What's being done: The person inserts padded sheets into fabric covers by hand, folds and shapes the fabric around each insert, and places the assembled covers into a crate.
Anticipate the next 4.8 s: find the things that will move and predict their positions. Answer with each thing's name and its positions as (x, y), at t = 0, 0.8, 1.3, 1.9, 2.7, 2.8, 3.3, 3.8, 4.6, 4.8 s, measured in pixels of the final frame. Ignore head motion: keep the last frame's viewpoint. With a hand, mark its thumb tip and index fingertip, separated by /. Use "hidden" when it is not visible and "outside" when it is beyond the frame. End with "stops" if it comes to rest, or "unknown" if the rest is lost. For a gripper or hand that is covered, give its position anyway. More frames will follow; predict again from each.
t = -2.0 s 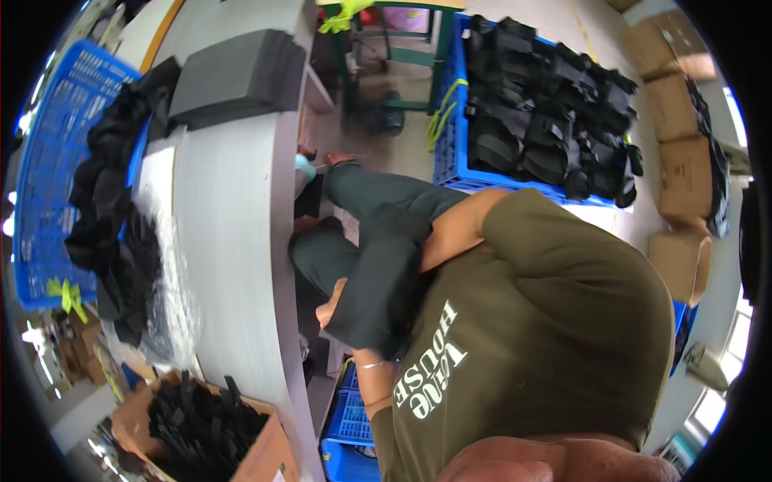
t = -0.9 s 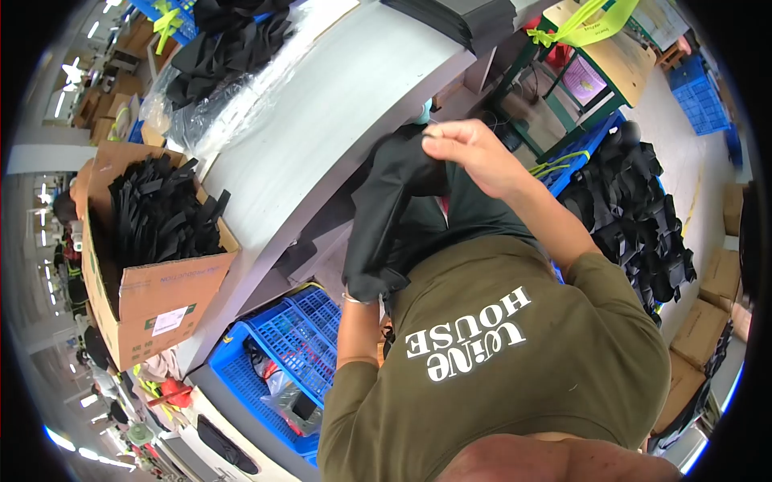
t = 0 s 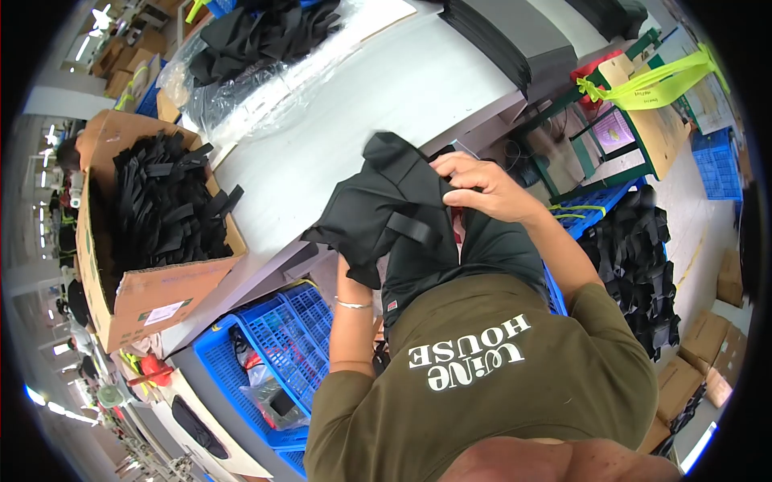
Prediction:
black fabric cover with strap loop: (384, 207) (385, 108) (385, 99) (373, 100) (396, 86) (408, 82) (403, 85) stops
dark gray padded sheet: (525, 30) (525, 30) (525, 30) (525, 30) (525, 30) (525, 30) (525, 30) (517, 19) (407, 193) (405, 194)
left hand: (400, 209)/(393, 182) (345, 124)/(359, 119) (395, 132)/(393, 124) (408, 144)/(397, 135) (333, 146)/(328, 122) (332, 136)/(321, 117) (393, 101)/(387, 100) (446, 124)/(426, 100) (407, 204)/(423, 170) (410, 206)/(421, 175)
right hand: (448, 198)/(448, 188) (410, 136)/(408, 130) (401, 141)/(400, 136) (400, 143)/(398, 132) (453, 90)/(453, 74) (467, 82)/(463, 63) (493, 48)/(502, 36) (516, 31)/(524, 36) (466, 225)/(472, 226) (468, 222)/(474, 225)

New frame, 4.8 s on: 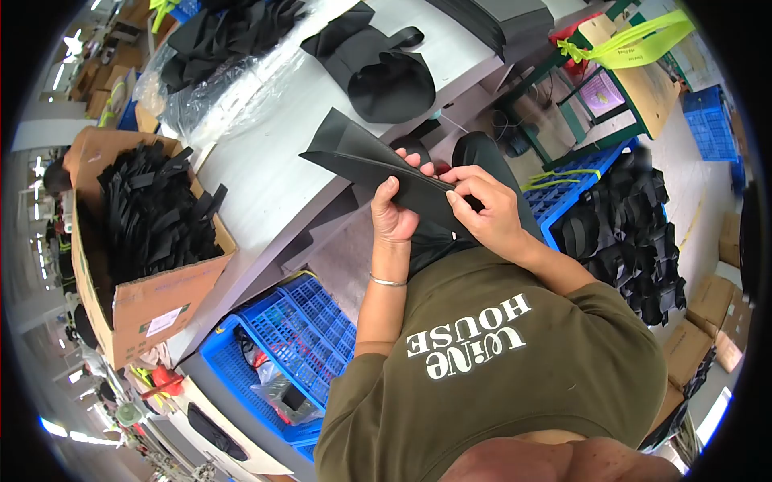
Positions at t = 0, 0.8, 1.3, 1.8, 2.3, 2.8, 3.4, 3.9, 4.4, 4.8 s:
black fabric cover with strap loop: (372, 65) (366, 54) (398, 59) (413, 85) (412, 85) (412, 84) (412, 78) (394, 82) (384, 78) (380, 91)
dark gray padded sheet: (386, 171) (443, 149) hidden hidden hidden hidden hidden hidden hidden hidden
left hand: (390, 182)/(399, 149) (370, 111)/(365, 92) (429, 131)/(443, 107) (423, 181)/(400, 137) (420, 162)/(399, 122) (421, 162)/(408, 124) (410, 161)/(382, 130) (396, 159)/(400, 148) (404, 154)/(411, 149) (358, 177)/(336, 164)
right hand: (452, 193)/(459, 195) (477, 171)/(472, 148) (441, 134)/(438, 110) (434, 116)/(427, 96) (442, 101)/(424, 95) (442, 101)/(422, 102) (427, 100)/(418, 92) (401, 134)/(395, 114) (388, 144)/(381, 129) (384, 158)/(382, 148)

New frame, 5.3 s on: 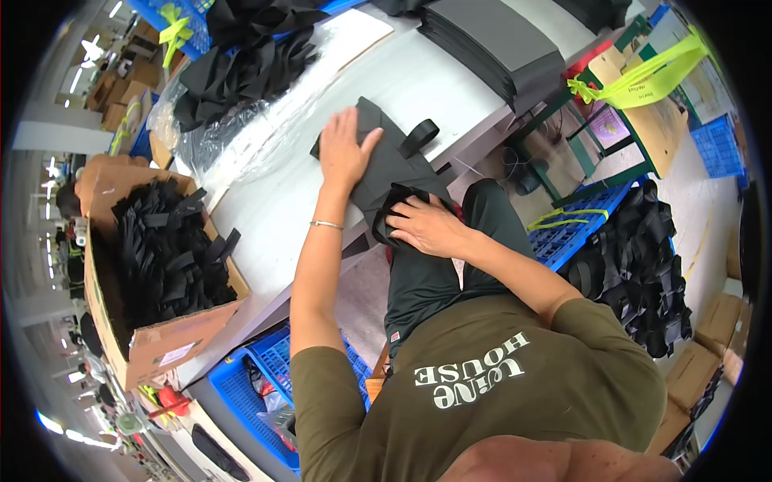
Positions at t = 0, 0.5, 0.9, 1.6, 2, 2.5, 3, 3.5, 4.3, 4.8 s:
black fabric cover with strap loop: (384, 166) (410, 181) (532, 205) hidden hidden hidden hidden hidden hidden hidden
black fabric cover with strap loop: outside outside outside outside outside outside (340, 136) (382, 126) (436, 164) (465, 197)
left hand: (379, 131)/(356, 105) (376, 144)/(341, 129) (348, 155)/(322, 151) (353, 161)/(321, 152) (355, 164)/(324, 153) (356, 164)/(325, 153) (396, 170)/(330, 148) (416, 191)/(412, 187) (481, 250)/(479, 248) (501, 265)/(498, 269)
right hand: (396, 237)/(391, 222) (453, 224)/(456, 212) (555, 242)/(553, 230) (630, 237)/(627, 231) (438, 94)/(431, 82) outside (390, 194)/(384, 176) (408, 208)/(405, 197) (465, 191)/(446, 182) (423, 150)/(412, 145)

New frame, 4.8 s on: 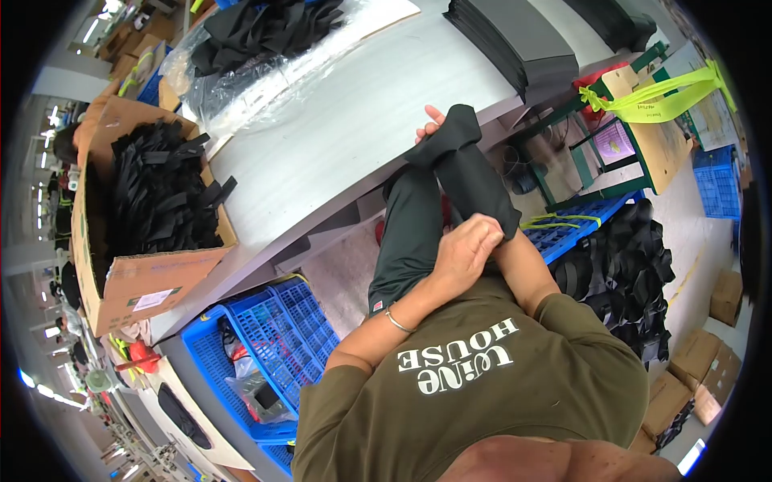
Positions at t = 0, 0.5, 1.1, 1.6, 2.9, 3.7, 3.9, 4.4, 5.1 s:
black fabric cover with strap loop: (468, 171) (446, 172) (417, 197) (449, 245) (398, 227) (392, 230) (382, 208) (367, 111) (385, 98)
left hand: (498, 234)/(494, 238) (411, 142)/(413, 147) (395, 148)/(402, 148) (431, 224)/(449, 219) (397, 225)/(397, 203) (415, 226)/(412, 198) (374, 230)/(376, 206) (358, 187)/(358, 171) (339, 115)/(367, 103)
right hand: (434, 120)/(423, 115) (422, 160)/(411, 148) (443, 180)/(444, 156) (399, 187)/(411, 198) (449, 172)/(440, 181) (432, 214)/(430, 207) (457, 204)/(470, 204) (430, 62)/(434, 51) (427, 105)/(406, 111)

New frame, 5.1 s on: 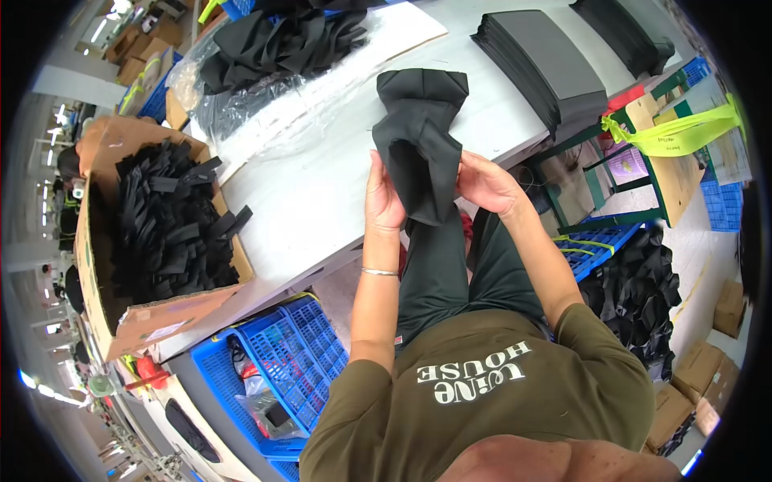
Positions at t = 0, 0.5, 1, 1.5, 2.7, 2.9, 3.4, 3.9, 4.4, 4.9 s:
black fabric cover with strap loop: (419, 139) (419, 141) (415, 126) (417, 135) (417, 139) (417, 139) (417, 139) (417, 139) (423, 126) (438, 169)
dark gray padded sheet: (551, 58) (551, 58) (551, 58) (551, 58) (502, 206) (462, 230) (430, 244) (459, 221) (459, 220) hidden
left hand: (367, 152)/(397, 140) (402, 162)/(390, 144) (415, 174)/(386, 155) (407, 177)/(367, 154) (511, 252)/(544, 230) (464, 250)/(497, 222) (438, 262)/(461, 236) (425, 218)/(411, 201) (425, 195)/(436, 157) (484, 257)/(510, 238)
right hand: (464, 150)/(440, 153) (446, 165)/(446, 160) (461, 159)/(467, 145) (529, 101)/(552, 79) (514, 315)/(517, 314) (527, 294)/(531, 297) (503, 287)/(509, 289) (502, 259)/(503, 235) (485, 234)/(480, 208) (451, 220)/(451, 211)

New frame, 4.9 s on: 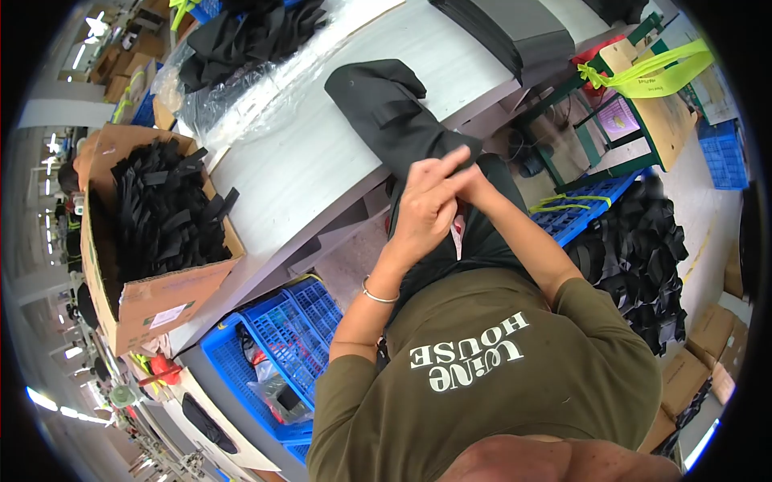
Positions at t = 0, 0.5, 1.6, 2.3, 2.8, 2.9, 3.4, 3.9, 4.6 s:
black fabric cover with strap loop: (396, 120) (427, 118) (418, 109) (409, 107) (368, 113) (380, 116) (388, 120) (385, 136) (391, 148)
left hand: (452, 199)/(473, 175) (435, 186)/(414, 149) (399, 186)/(386, 162) (414, 184)/(423, 178) (423, 185)/(427, 180) (431, 194)/(434, 191) (412, 215)/(418, 217) (415, 125)/(408, 93) (405, 127)/(400, 98)
right hand: (422, 172)/(423, 164) (454, 135)/(442, 126) (415, 154)/(413, 134) (396, 168)/(391, 152) (397, 183)/(396, 175) (394, 171)/(396, 164) (402, 179)/(404, 165) (406, 202)/(406, 191) (466, 173)/(445, 153)

